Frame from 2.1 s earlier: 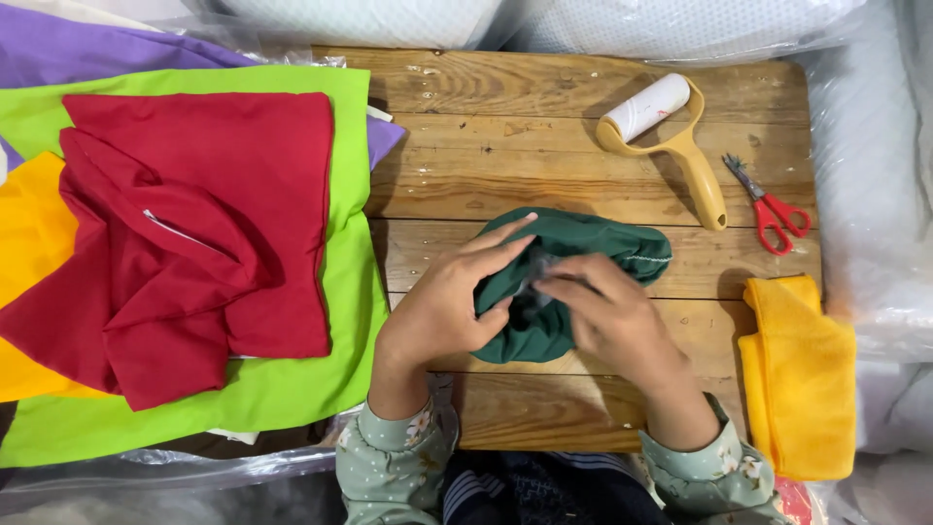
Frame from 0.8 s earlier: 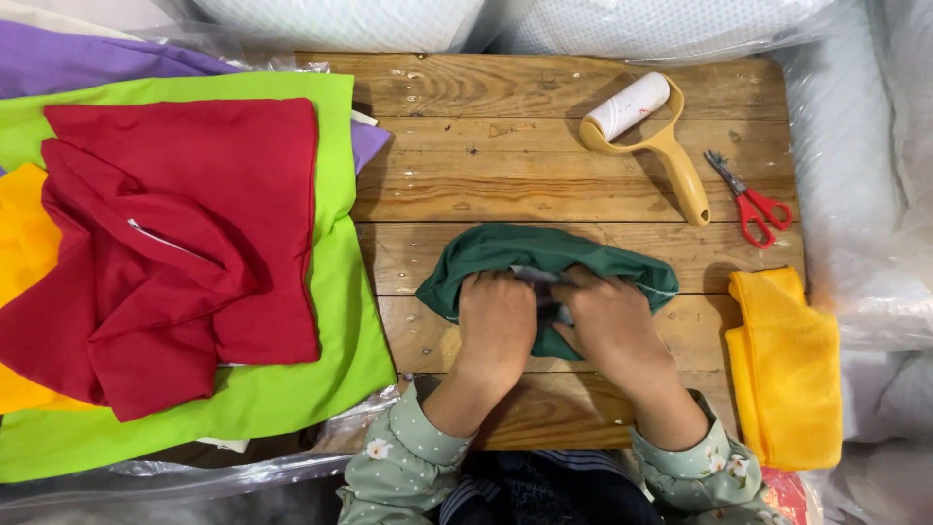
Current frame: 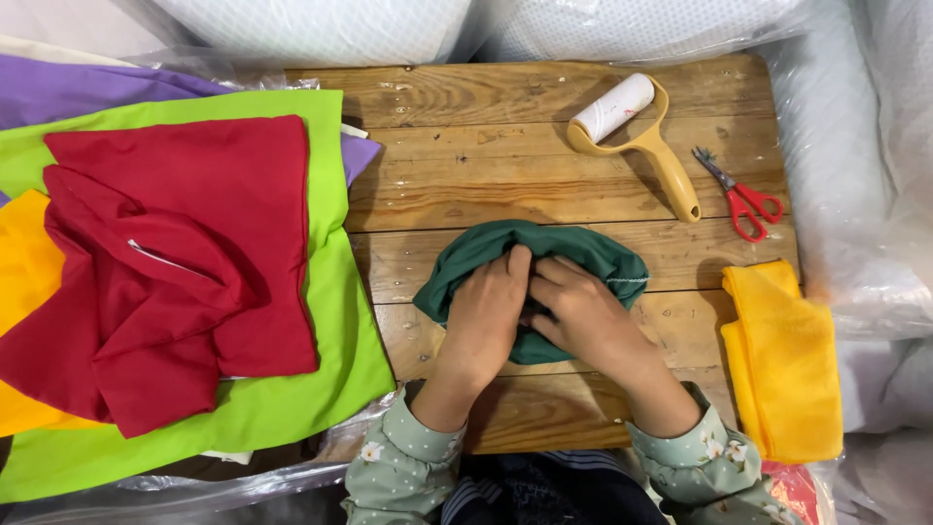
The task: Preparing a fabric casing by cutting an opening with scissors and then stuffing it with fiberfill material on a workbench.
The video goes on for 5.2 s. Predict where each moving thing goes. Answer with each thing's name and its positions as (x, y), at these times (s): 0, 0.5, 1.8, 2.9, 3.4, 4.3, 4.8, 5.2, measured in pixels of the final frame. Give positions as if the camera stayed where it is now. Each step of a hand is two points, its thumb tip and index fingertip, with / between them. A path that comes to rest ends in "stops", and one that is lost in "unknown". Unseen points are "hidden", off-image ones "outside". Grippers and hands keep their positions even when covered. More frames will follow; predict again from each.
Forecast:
dark green fabric casing: (532, 280) (531, 286) (521, 278) (523, 272) (525, 291) (505, 280) stops
left hand: (509, 301)/(521, 269) (499, 293)/(510, 278) (506, 281)/(516, 274) (488, 267)/(496, 275) (487, 268)/(496, 262) outside outside outside
right hand: (531, 319)/(531, 299) (527, 312)/(528, 305) (571, 252)/(558, 244) (530, 268)/(517, 258) (571, 245)/(555, 238) outside outside outside

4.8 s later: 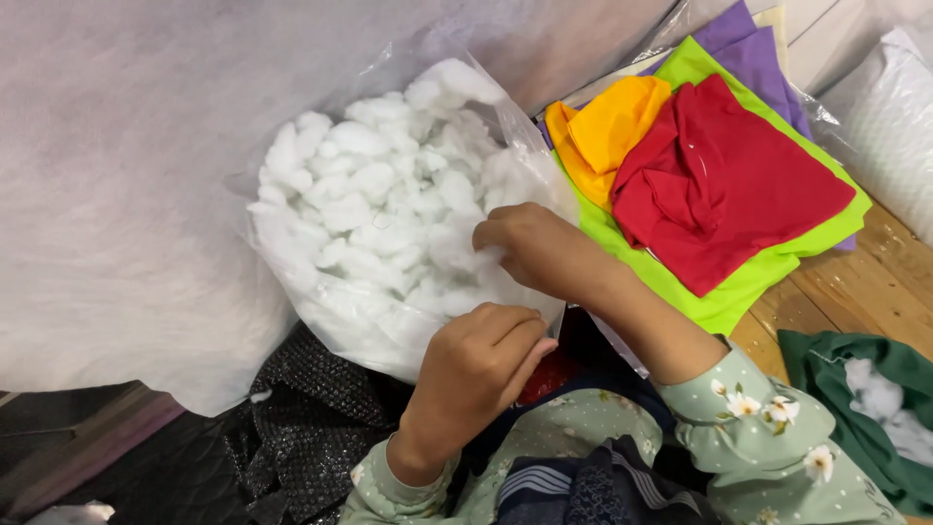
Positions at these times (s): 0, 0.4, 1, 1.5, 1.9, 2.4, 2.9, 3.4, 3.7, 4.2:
dark green fabric casing: (867, 411) (867, 411) (867, 411) (867, 411) (867, 411) (867, 411) (867, 411) outside outside outside
clump of white fiberfill: (488, 260) (605, 205) outside outside outside (918, 410) (911, 399) (856, 407) (914, 410) (868, 400)
left hand: (552, 335)/(543, 332) (604, 334)/(558, 294) (898, 405)/outside outside (913, 399)/outside (888, 379)/(911, 383) (887, 374)/(922, 370) (833, 391)/(850, 381) (895, 397)/(905, 378) (862, 374)/(896, 382)
right hand: (515, 256)/(484, 251) (681, 234)/(642, 196) outside outside outside outside (925, 405)/outside (878, 413)/(892, 407) outside (870, 399)/(881, 398)

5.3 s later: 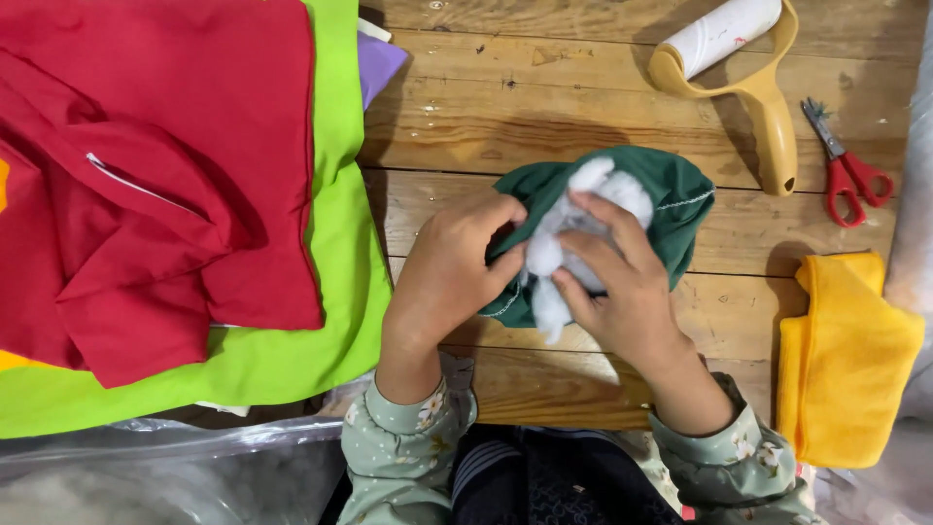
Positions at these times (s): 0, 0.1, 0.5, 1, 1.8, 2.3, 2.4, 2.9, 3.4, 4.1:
dark green fabric casing: (598, 233) (600, 227) (611, 237) (614, 230) (580, 211) stops
clump of white fiberfill: (580, 236) (577, 234) (573, 262) (578, 251) (576, 236) (602, 223) (603, 209) (597, 220) (632, 198) (596, 211)
left hand: (526, 244)/(526, 219) (538, 237)/(532, 225) (523, 231)/(532, 202) (534, 241)/(562, 205) (562, 318)/(540, 241) (560, 218)/(588, 191) (579, 250)/(604, 196) (579, 228)/(591, 222) (540, 207)/(550, 187) (578, 210)/(590, 193)
right hand: (546, 255)/(559, 241) (545, 252)/(555, 248) (548, 256)/(552, 238) (556, 248)/(546, 237) (605, 223)/(634, 229) (589, 252)/(598, 209) (602, 240)/(624, 214) (615, 220)/(612, 224) (708, 179)/(733, 176) (597, 235)/(628, 180)

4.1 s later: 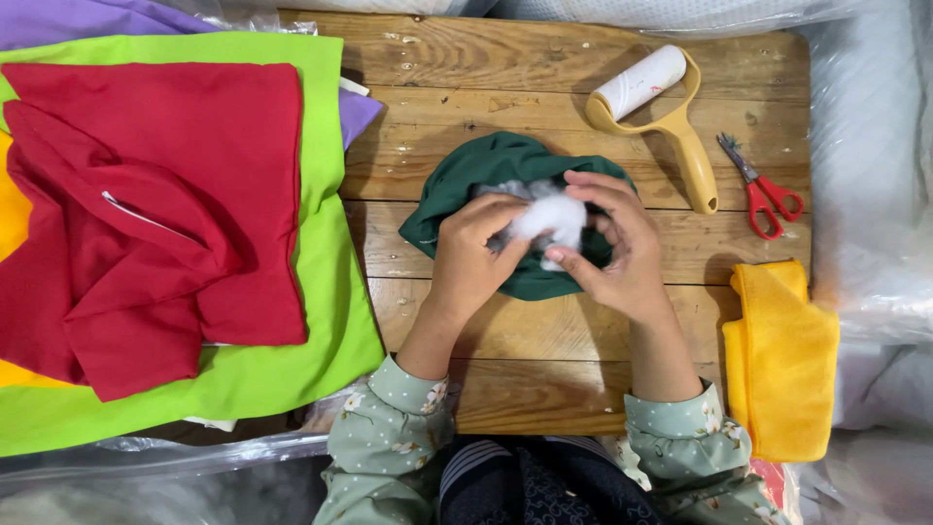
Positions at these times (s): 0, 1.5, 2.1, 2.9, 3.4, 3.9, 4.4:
dark green fabric casing: (518, 211) (518, 211) (519, 200) (524, 232) (518, 251) (520, 272) (518, 257)
clump of white fiberfill: (542, 219) (542, 214) (554, 209) (527, 242) (515, 251) (535, 277) (565, 253)
left hand: (532, 222)/(540, 206) (552, 255)/(554, 189) (544, 228)/(580, 208) (504, 219)/(498, 196) (446, 210)/(439, 164) (455, 215)/(461, 195) (567, 281)/(561, 277)
right hand: (548, 241)/(569, 193) (571, 229)/(551, 202) (615, 220)/(609, 209) (554, 264)/(544, 255) (499, 320)/(521, 289) (617, 248)/(612, 213) (612, 240)/(644, 210)

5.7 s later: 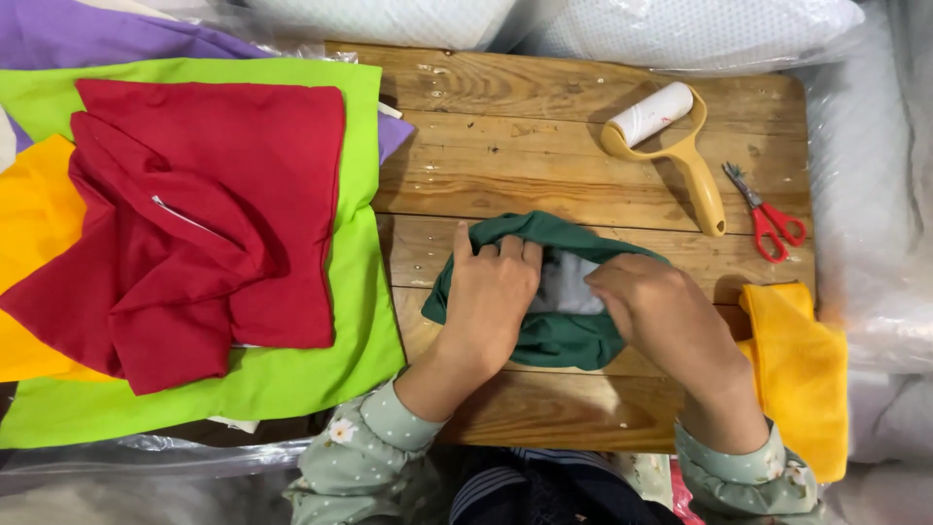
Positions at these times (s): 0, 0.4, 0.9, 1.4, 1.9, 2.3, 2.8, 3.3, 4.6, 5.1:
dark green fabric casing: (547, 292) (547, 273) (545, 256) (553, 253) (545, 260) (548, 267) (547, 271) (554, 279) (553, 276) (554, 312)
clump of white fiberfill: (566, 284) (545, 262) (549, 257) (553, 251) (562, 253) (572, 259) (559, 260) (545, 272) (537, 271) (551, 312)
left hand: (502, 273)/(519, 261) (517, 278)/(531, 258) (527, 305)/(544, 235) (533, 270)/(522, 234) (548, 285)/(532, 263) (554, 291)/(574, 245) (529, 261)/(532, 240) (516, 268)/(513, 274) (514, 307)/(511, 292) (532, 352)/(519, 339)
right hand: (595, 291)/(589, 286) (543, 273)/(542, 268) (517, 283)/(527, 289) (586, 252)/(576, 252) (578, 277)/(586, 280) (563, 299)/(562, 287) (561, 287)/(579, 290) (564, 293)/(562, 263) (540, 322)/(560, 304) (562, 343)/(572, 311)

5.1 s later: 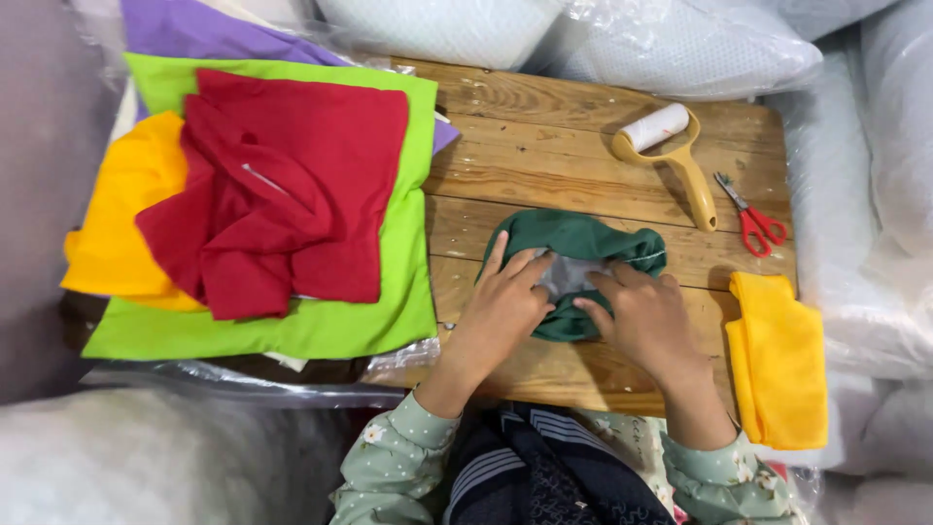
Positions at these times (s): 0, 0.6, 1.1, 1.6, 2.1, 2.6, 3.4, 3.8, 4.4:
small clump of white fiberfill: hidden hidden hidden (91, 516) (432, 368) (591, 220) (564, 224) (555, 250) (566, 257)
left hand: (551, 308)/(541, 295) outside outside outside outside/(350, 514) (624, 259)/(618, 142) (576, 228)/(578, 213) (554, 238)/(557, 235) (542, 243)/(553, 244)
right hand: (577, 301)/(586, 277) (361, 477)/(337, 473) (70, 495)/outside outside (404, 364)/(414, 347) (634, 225)/(590, 190) (583, 233)/(591, 229) (612, 259)/(611, 250) (619, 251)/(618, 250)

